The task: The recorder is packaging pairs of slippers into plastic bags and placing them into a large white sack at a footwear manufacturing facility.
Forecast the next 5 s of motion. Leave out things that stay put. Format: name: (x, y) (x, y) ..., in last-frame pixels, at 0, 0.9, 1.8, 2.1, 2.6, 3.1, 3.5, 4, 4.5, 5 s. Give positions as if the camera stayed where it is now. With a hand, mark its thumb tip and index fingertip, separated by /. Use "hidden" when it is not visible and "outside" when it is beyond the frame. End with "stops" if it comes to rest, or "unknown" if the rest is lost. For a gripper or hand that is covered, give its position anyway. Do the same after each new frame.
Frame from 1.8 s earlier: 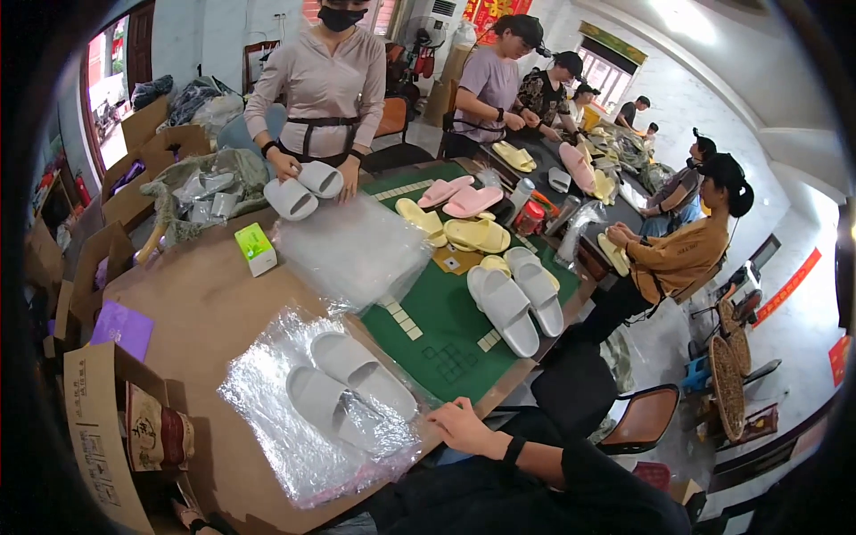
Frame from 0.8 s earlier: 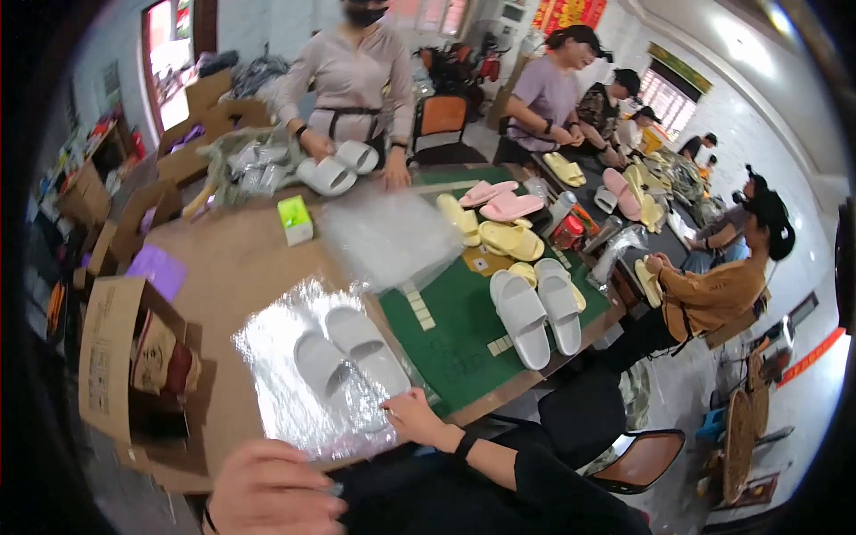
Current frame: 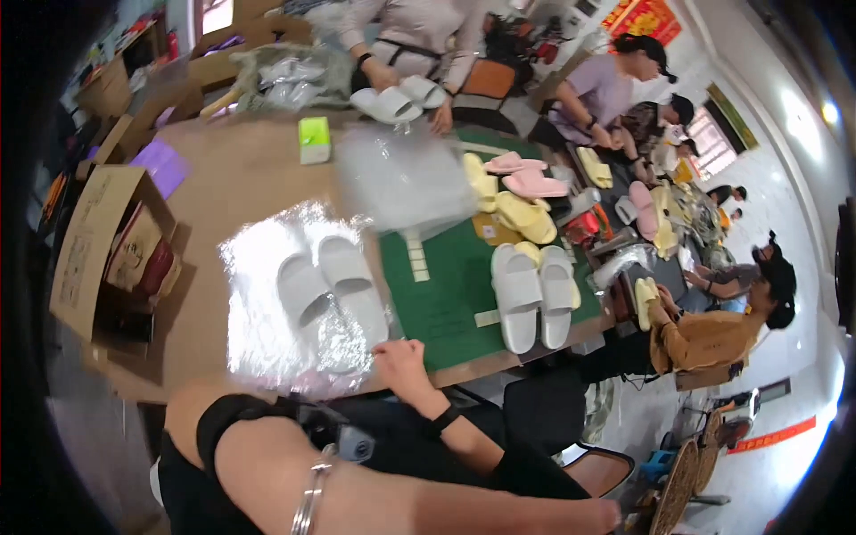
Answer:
pair of gray slippers in a clear bag: (332, 302) (332, 302) (352, 288) (234, 300) (199, 534) (257, 514) (251, 486) (242, 499) hidden hidden
pair of light gray slippers: (516, 297) (516, 297) (516, 297) (516, 297) (516, 297) (516, 297) (516, 297) (516, 297) (504, 284) (499, 271)
left hand: outside (323, 345)/(294, 354) (364, 342)/(356, 335) (314, 395)/(296, 372) (261, 501)/(257, 496) (318, 513)/(314, 514) (276, 493)/(267, 493) (381, 367)/(372, 362) (431, 363)/(426, 355) (446, 337)/(438, 313)
right hand: (381, 358)/(378, 351) (383, 326)/(404, 314) (399, 322)/(392, 322) (332, 346)/(321, 319) (216, 480)/(192, 466) (255, 474)/(244, 474) (273, 391)/(259, 376) (489, 356)/(510, 326) (504, 344)/(516, 314) (474, 326)/(494, 295)

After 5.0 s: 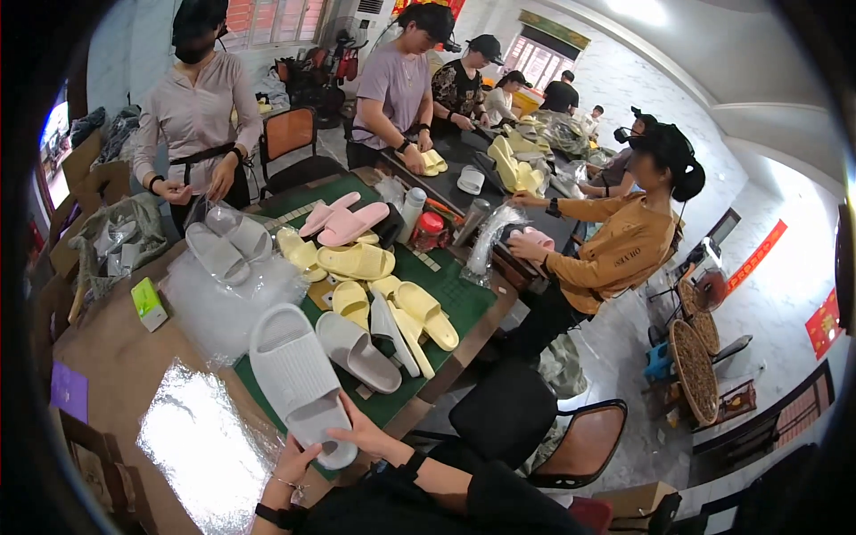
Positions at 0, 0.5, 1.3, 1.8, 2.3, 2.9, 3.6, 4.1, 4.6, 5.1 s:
pair of light gray slippers: (300, 384) (278, 404) (271, 410) (270, 412) (266, 419) (252, 409) (261, 403) (272, 393) (271, 392) (288, 404)
left hand: (320, 446)/(308, 422) (316, 457)/(303, 435) (297, 452)/(287, 437) (302, 457)/(293, 442) (294, 463)/(288, 451) (269, 457)/(272, 451) (274, 451)/(272, 441) (259, 471)/(239, 455) (259, 470)/(218, 443) (259, 470)/(218, 444)
right hand: (330, 430)/(339, 383) (312, 445)/(308, 396) (301, 447)/(299, 413) (301, 451)/(298, 412) (301, 437)/(297, 419) (312, 418)/(308, 404) (310, 411)/(307, 400) (280, 419)/(291, 396) (278, 410)/(288, 406) (295, 422)/(305, 415)

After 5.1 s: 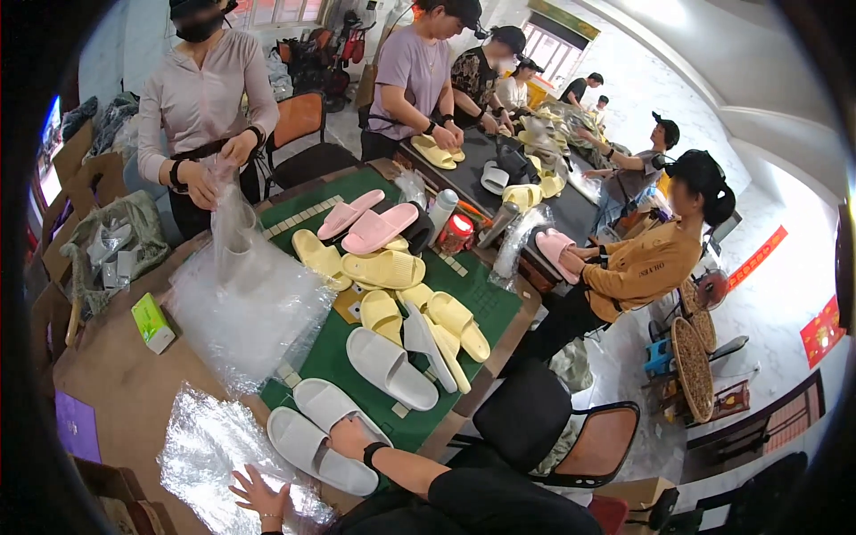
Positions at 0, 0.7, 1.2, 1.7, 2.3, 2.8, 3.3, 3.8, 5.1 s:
pair of light gray slippers: (329, 433) (327, 434) (331, 429) (343, 427) (371, 462) (388, 471) (371, 485) (362, 471) (323, 489)
left hand: (293, 492)/(245, 469) (306, 516)/(259, 497) (284, 515)/(258, 496) (277, 505)/(263, 490) (274, 508)/(253, 491) (298, 504)/(286, 486) (267, 488)/(263, 475) (286, 494)/(265, 475) (290, 501)/(279, 481)
right hand: (330, 443)/(338, 434) (330, 443)/(333, 422) (330, 438)/(335, 420) (350, 432)/(349, 416) (380, 457)/(362, 443) (397, 465)/(381, 453) (381, 477)/(361, 466) (371, 471)/(357, 453) (323, 495)/(316, 482)

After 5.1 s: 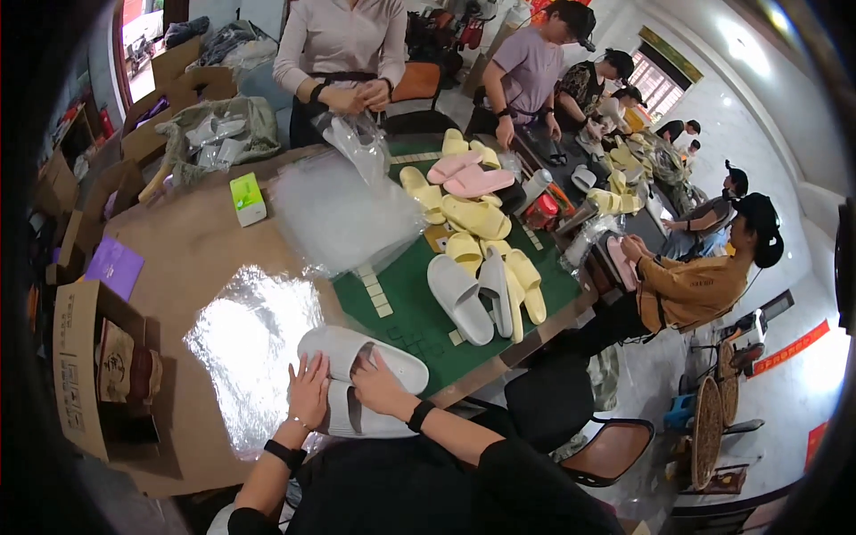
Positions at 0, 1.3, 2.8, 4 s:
pair of light gray slippers: (361, 383) (295, 355) (218, 505) outside
clear plastic bag: (284, 354) (307, 370) (231, 504) outside
left hand: (326, 381)/(325, 358) (308, 405)/(281, 402) outside outside
right hand: (360, 387)/(358, 373) (383, 399)/(373, 394) (285, 492)/(255, 467) (292, 521)/(293, 507)

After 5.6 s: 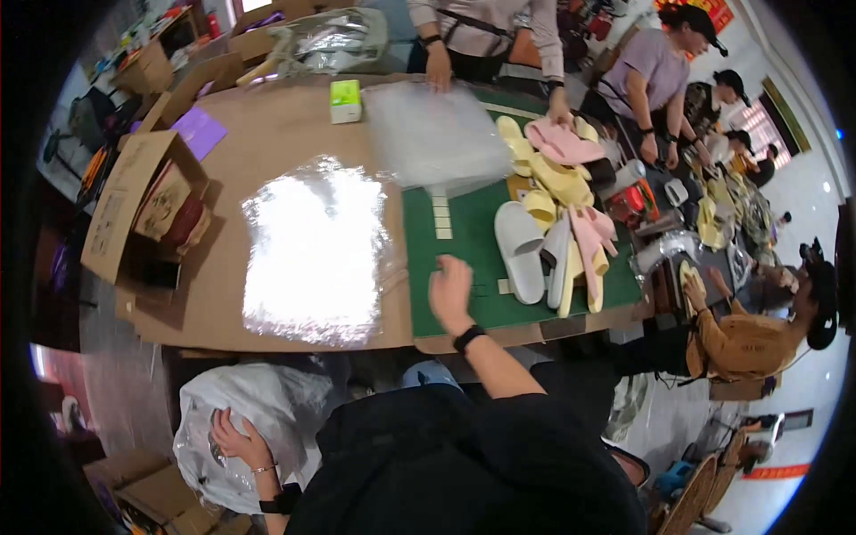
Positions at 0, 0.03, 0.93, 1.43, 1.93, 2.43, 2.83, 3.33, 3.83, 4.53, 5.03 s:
pair of light gray slippers: (532, 254) (532, 254) (531, 260) (475, 266) (447, 265) (444, 259) (449, 271) (441, 287) (473, 296) (464, 309) (464, 317)
left hand: (244, 416)/(228, 406) (247, 409)/(230, 397) (357, 311)/(342, 276) (350, 314)/(336, 284) (348, 317)/(332, 285) (337, 325)/(327, 285) (334, 323)/(328, 286) (328, 320)/(329, 292) (361, 284)/(361, 267) (391, 299)/(387, 265) (379, 297)/(379, 268)
right hand: (425, 281)/(428, 266) (460, 275)/(467, 261) (540, 254)/(540, 257) (481, 267)/(488, 259) (435, 271)/(460, 255) (438, 264)/(450, 252) (445, 277)/(452, 269) (443, 294)/(456, 280) (476, 300)/(480, 273) (468, 311)/(466, 284) (473, 323)/(472, 305)

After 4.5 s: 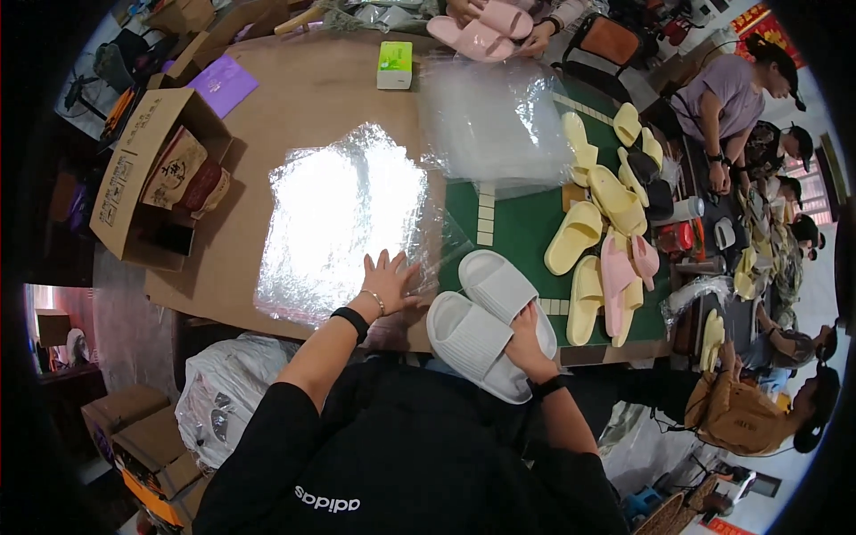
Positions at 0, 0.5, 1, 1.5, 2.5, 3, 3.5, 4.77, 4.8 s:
pair of light gray slippers: (490, 325) (482, 327) (481, 330) (463, 312) (433, 255) (446, 238) stops
clear plastic bag: (381, 238) (366, 237) (370, 237) (381, 236) (454, 260) (475, 247) (460, 265) stops
left hand: (415, 300)/(417, 262) (403, 293)/(408, 261) (409, 256)/(414, 249) (415, 249)/(422, 241) (491, 336)/(507, 327) (488, 339)/(506, 322) (413, 291)/(395, 283) (395, 322)/(391, 326) (396, 322)/(393, 327)
right hand: (493, 331)/(497, 302) (496, 339)/(498, 320) (497, 346)/(501, 327) (478, 324)/(477, 306) (434, 261)/(443, 243) (442, 232)/(463, 222) (544, 348)/(545, 343) (521, 315)/(529, 313) (516, 316)/(523, 314)

